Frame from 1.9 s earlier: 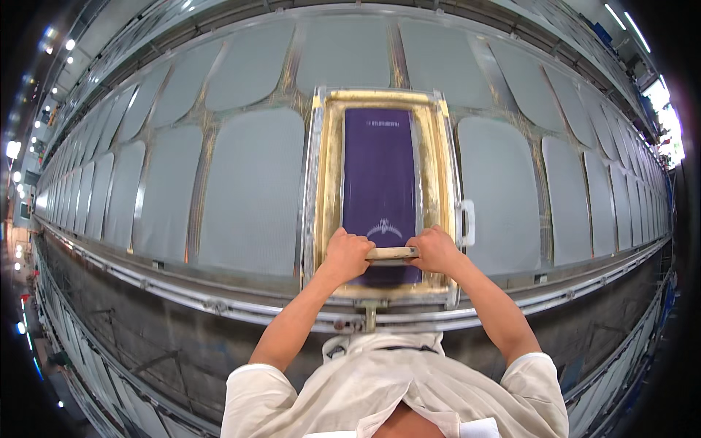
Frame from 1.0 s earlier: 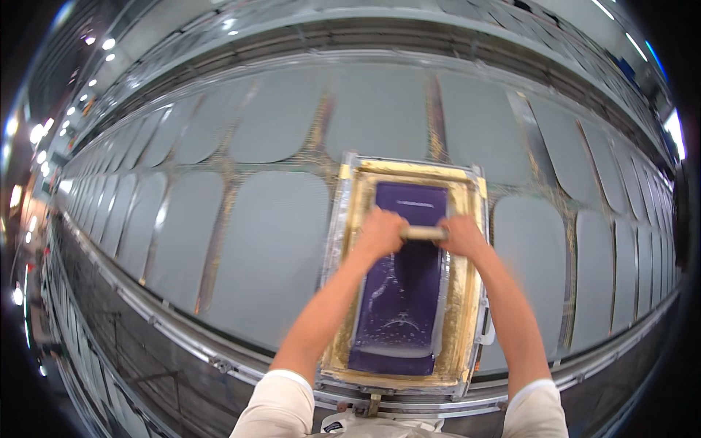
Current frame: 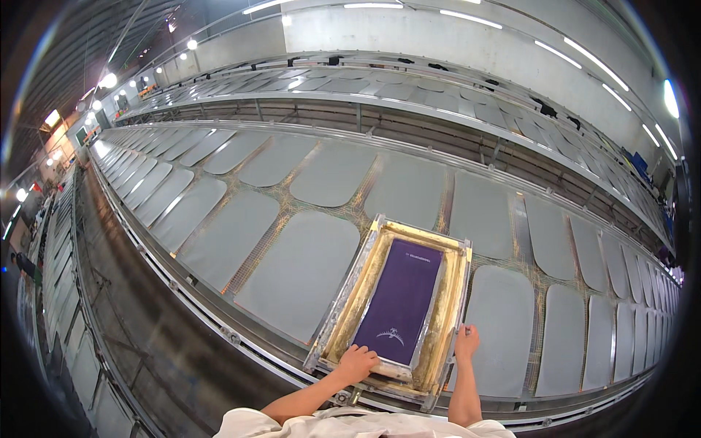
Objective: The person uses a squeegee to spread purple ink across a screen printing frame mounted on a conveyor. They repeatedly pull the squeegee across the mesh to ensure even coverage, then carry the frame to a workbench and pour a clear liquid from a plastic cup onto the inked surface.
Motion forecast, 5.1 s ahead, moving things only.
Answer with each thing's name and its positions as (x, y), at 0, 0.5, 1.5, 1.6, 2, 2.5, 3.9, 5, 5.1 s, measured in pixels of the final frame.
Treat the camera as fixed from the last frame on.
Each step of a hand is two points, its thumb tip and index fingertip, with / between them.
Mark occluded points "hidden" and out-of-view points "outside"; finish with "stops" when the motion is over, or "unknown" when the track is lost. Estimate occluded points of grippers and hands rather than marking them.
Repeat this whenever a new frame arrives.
wooden-handled squeegee: (387, 369) (359, 345) (288, 304) (301, 278) (339, 221) (326, 246) (321, 257) (280, 312) (268, 301)
screen printing frame with purple mesh: (400, 301) (376, 281) (315, 274) (313, 275) (313, 275) (313, 275) (313, 275) (306, 259) (294, 253)
left hand: (367, 372)/(376, 364) (341, 346)/(349, 339) (277, 301)/(283, 298) (289, 275)/(296, 273) (325, 224)/(328, 218) (315, 246)/(316, 242) (309, 255)/(311, 253) (266, 312)/(272, 305) (255, 304)/(260, 295)
right hand: (463, 326)/(464, 332) (445, 303)/(448, 309) (371, 303)/(376, 308) (371, 299)/(376, 303) (340, 227)/(349, 218) (332, 254)/(336, 248) (326, 266)/(331, 260) (370, 275)/(375, 284) (353, 265)/(358, 273)

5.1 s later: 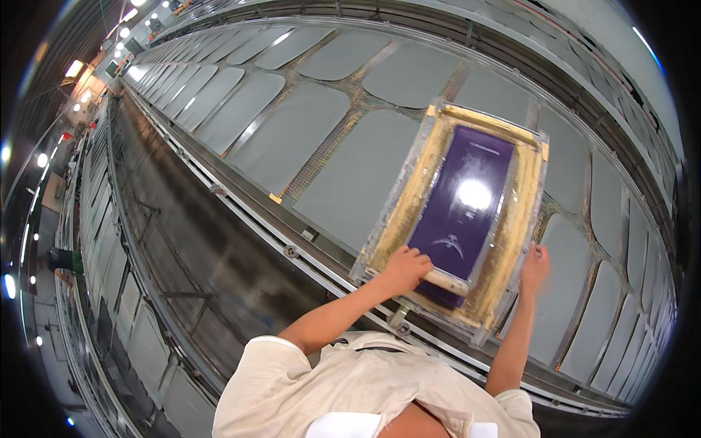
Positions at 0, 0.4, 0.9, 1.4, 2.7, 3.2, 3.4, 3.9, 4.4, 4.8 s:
wooden-handled squeegee: (437, 278) (343, 239) (353, 215) (419, 123) (418, 127) (412, 136) (388, 177) (352, 229) (354, 234) (335, 215)
screen printing frame with purple mesh: (460, 211) (381, 175) (382, 178) (382, 177) (382, 177) (382, 177) (382, 177) (382, 177) (384, 170) (367, 159)
left hand: (416, 281)/(427, 270) (324, 239)/(334, 230) (340, 210)/(348, 205) (406, 125)/(409, 119) (406, 127)/(407, 122) (401, 135)/(403, 131) (375, 173)/(378, 170) (337, 229)/(347, 221) (335, 231)/(345, 223) (313, 215)/(327, 204)
right hand: (531, 245)/(530, 253) (447, 211)/(450, 217) (443, 222)/(448, 227) (423, 131)/(431, 123) (422, 138)/(429, 133) (417, 148)/(423, 143) (393, 186)/(399, 181) (440, 203)/(452, 206) (458, 206)/(461, 213) (438, 201)/(441, 206)

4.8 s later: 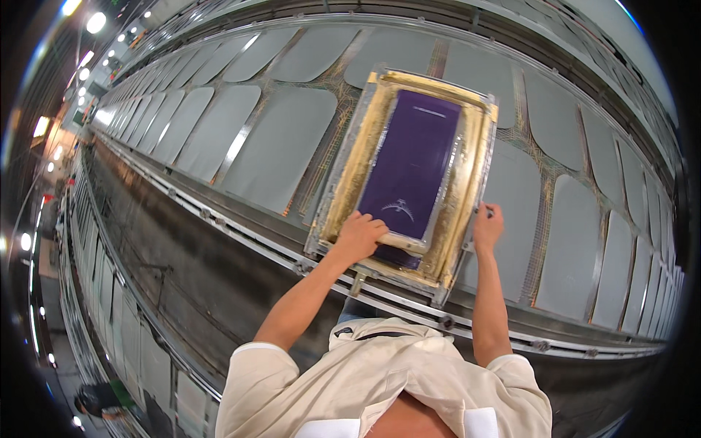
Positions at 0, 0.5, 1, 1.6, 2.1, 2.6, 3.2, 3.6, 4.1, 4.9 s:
wooden-handled squeegee: (394, 240) (381, 267) (427, 133) (439, 112) (404, 233) (427, 157) (433, 141) (402, 247) (396, 247) (314, 213)
screen printing frame with purple mesh: (407, 174) (408, 180) (407, 176) (407, 176) (407, 176) (407, 176) (407, 176) (407, 176) (406, 176) (336, 142)
left hand: (371, 244)/(384, 231) (365, 266)/(377, 257) (409, 131)/(418, 126) (425, 116)/(426, 110) (388, 228)/(391, 226) (412, 156)/(415, 154) (417, 144)/(419, 140) (382, 246)/(388, 241) (376, 248)/(383, 240) (297, 215)/(305, 205)
right hand: (483, 203)/(485, 206) (485, 205)/(488, 210) (480, 215)/(484, 220) (444, 122)/(450, 116) (416, 240)/(417, 227) (437, 166)/(442, 160) (438, 150)/(444, 142) (410, 259)/(415, 244) (485, 202)/(488, 207) (423, 173)/(428, 176)

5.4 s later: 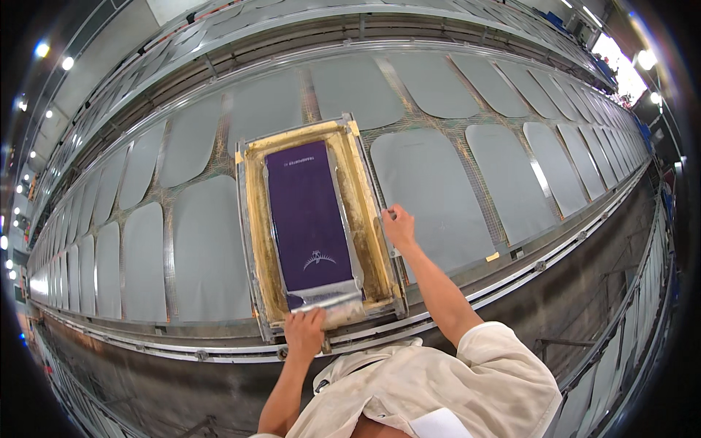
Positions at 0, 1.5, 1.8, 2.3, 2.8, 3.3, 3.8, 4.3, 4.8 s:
wooden-handled squeegee: (331, 313) (297, 165) (298, 165) (298, 166) (297, 166) (295, 166) (297, 161) (306, 181) (329, 291)
left hand: (317, 326)/(323, 312) (285, 173)/(289, 161) (285, 173)/(289, 161) (284, 173)/(289, 161) (284, 173)/(288, 161) (284, 173)/(287, 161) (281, 172)/(285, 159) (293, 187)/(295, 179) (308, 294)/(319, 287)
right hand: (384, 210)/(388, 213) (394, 150)/(387, 142) (392, 153)/(389, 145) (392, 153)/(391, 146) (392, 152)/(390, 148) (385, 149)/(382, 140) (344, 139)/(341, 131) (384, 183)/(382, 177) (457, 286)/(460, 280)

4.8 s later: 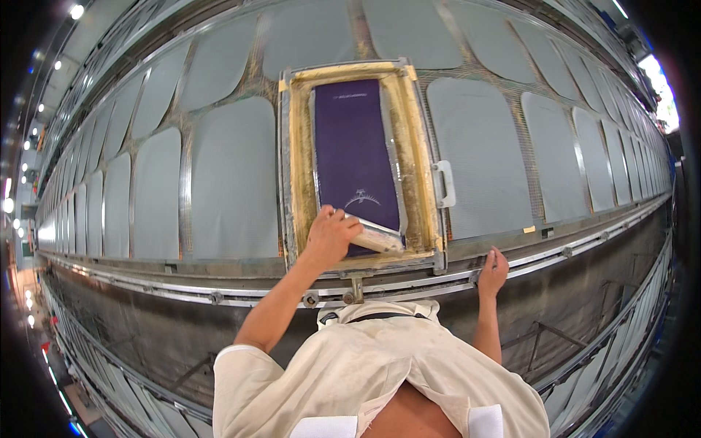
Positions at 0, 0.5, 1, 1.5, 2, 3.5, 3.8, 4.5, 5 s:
wooden-handled squeegee: (368, 237) (377, 211) (393, 139) (354, 95) (356, 94) (357, 102) (373, 193) (374, 228) (341, 226)
screen printing frame with purple mesh: (356, 164) (356, 164) (356, 164) (356, 164) (356, 164) (356, 164) (356, 164) (359, 163) (328, 150)
left hand: (345, 237)/(358, 231) (368, 198)/(380, 204) (380, 130)/(393, 132) (340, 107)/(335, 100) (343, 102)/(338, 97) (341, 110)/(338, 107) (350, 201)/(354, 196) (354, 234)/(355, 230) (319, 238)/(321, 227)
right hand: (491, 252)/(493, 247) (488, 248)/(490, 247) (489, 250)/(492, 248) (373, 100)/(371, 82) (372, 99)/(376, 93) (371, 110)/(375, 101) (390, 200)/(391, 189) (441, 153)/(443, 156) (422, 128)/(424, 140)

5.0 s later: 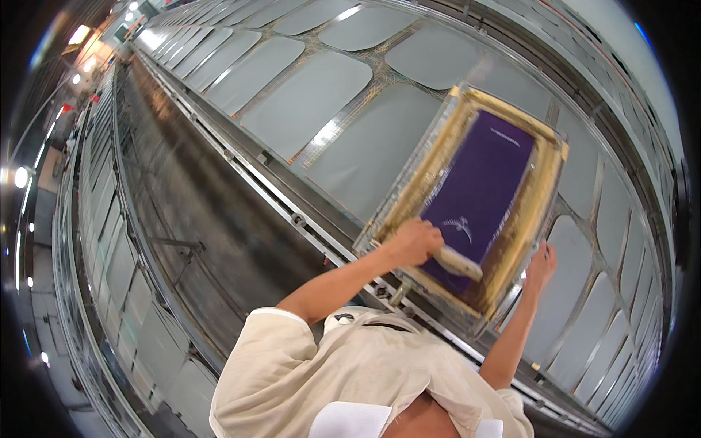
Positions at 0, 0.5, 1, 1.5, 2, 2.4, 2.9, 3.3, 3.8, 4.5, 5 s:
wooden-handled squeegee: (449, 257) (351, 223) (384, 170) (440, 109) (435, 114) (370, 193) (426, 125) (448, 97) (403, 155) (363, 200) (368, 198)
screen printing frame with purple mesh: (474, 197) (395, 155) (398, 158) (398, 158) (398, 158) (398, 158) (398, 158) (398, 158) (398, 158) (398, 156) (402, 150)
left hand: (425, 251)/(434, 246) (330, 213)/(342, 208) (366, 161)/(374, 159) (421, 103)/(426, 98) (419, 111)/(421, 107) (352, 183)/(361, 179) (408, 120)/(413, 115) (431, 97)/(434, 91) (385, 148)/(391, 146) (343, 194)/(353, 187) (344, 193)/(356, 186)
right hand: (543, 241)/(536, 250) (464, 200)/(460, 208) (459, 207)/(458, 216) (451, 113)/(462, 102) (441, 127)/(448, 126) (380, 209)/(385, 200) (435, 140)/(440, 134) (450, 111)/(458, 110) (411, 169)/(416, 164) (460, 196)/(463, 203) (474, 188)/(474, 197)

